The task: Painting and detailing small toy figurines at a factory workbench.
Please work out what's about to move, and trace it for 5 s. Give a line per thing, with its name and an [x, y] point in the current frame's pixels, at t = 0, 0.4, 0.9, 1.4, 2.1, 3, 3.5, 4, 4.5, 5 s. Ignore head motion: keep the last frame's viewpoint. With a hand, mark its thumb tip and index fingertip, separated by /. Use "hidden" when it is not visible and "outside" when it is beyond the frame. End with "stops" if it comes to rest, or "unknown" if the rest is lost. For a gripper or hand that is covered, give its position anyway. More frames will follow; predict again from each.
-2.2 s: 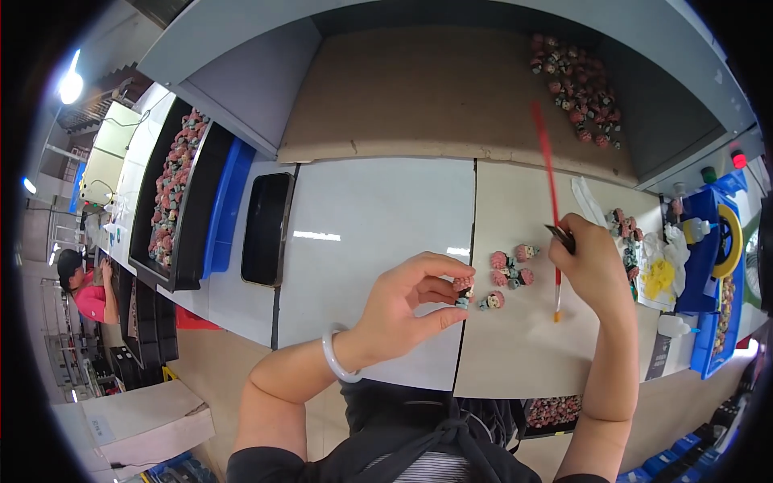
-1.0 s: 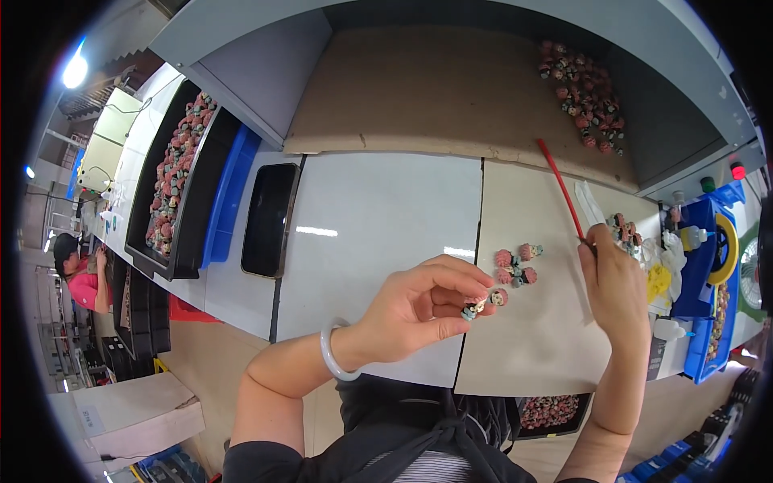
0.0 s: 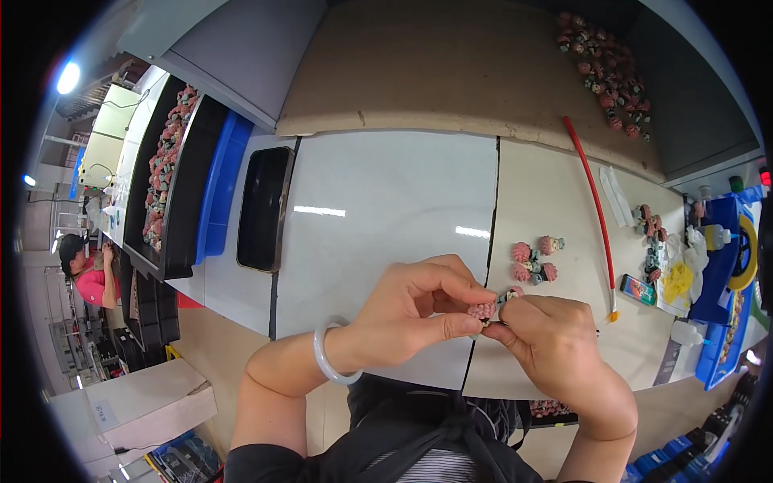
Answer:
pink-haired toy figurine: [482, 313] [481, 312] [479, 308] [478, 283] [482, 293] [485, 310] [482, 297] [483, 305] [484, 311] [484, 315]
long red paintbrush: [601, 216] [601, 216] [601, 216] [603, 219] [658, 321] [599, 202] stops
small black craft knife: [566, 301] [539, 325] [538, 324] [614, 240] hidden hidden hidden [551, 314] stops
left hand: [476, 328]/[489, 300] [476, 329]/[489, 302] [471, 320]/[487, 297] [474, 290]/[485, 265] [473, 299]/[483, 281] [478, 312]/[487, 293] [477, 307]/[484, 278] [476, 318]/[485, 292] [473, 322]/[488, 297] [472, 326]/[490, 300]
right hand: [490, 331]/[516, 327] [487, 332]/[517, 326] [487, 325]/[519, 324] [588, 253]/[606, 243] [599, 290]/[605, 287] [523, 291]/[538, 288] [520, 301]/[533, 296] [498, 317]/[517, 314] [492, 325]/[517, 322] [488, 328]/[518, 323]

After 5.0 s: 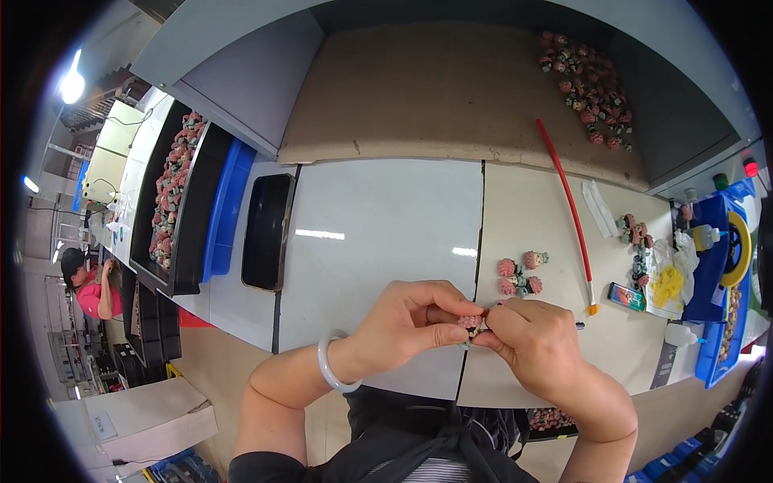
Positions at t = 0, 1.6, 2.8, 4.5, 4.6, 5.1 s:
pink-haired toy figurine: [471, 326] [465, 302] [475, 322] [469, 317] stops
long red paintbrush: [575, 215] [575, 215] [584, 213] [590, 222] stops
small black craft knife: [533, 321] [589, 254] [605, 248] [533, 321] stops
left hand: [460, 337]/[476, 312] [460, 313]/[470, 292] [465, 327]/[473, 305] stops
right hand: [477, 339]/[505, 333] [560, 267]/[580, 251] [596, 258]/[603, 250] [482, 329]/[507, 327] stops

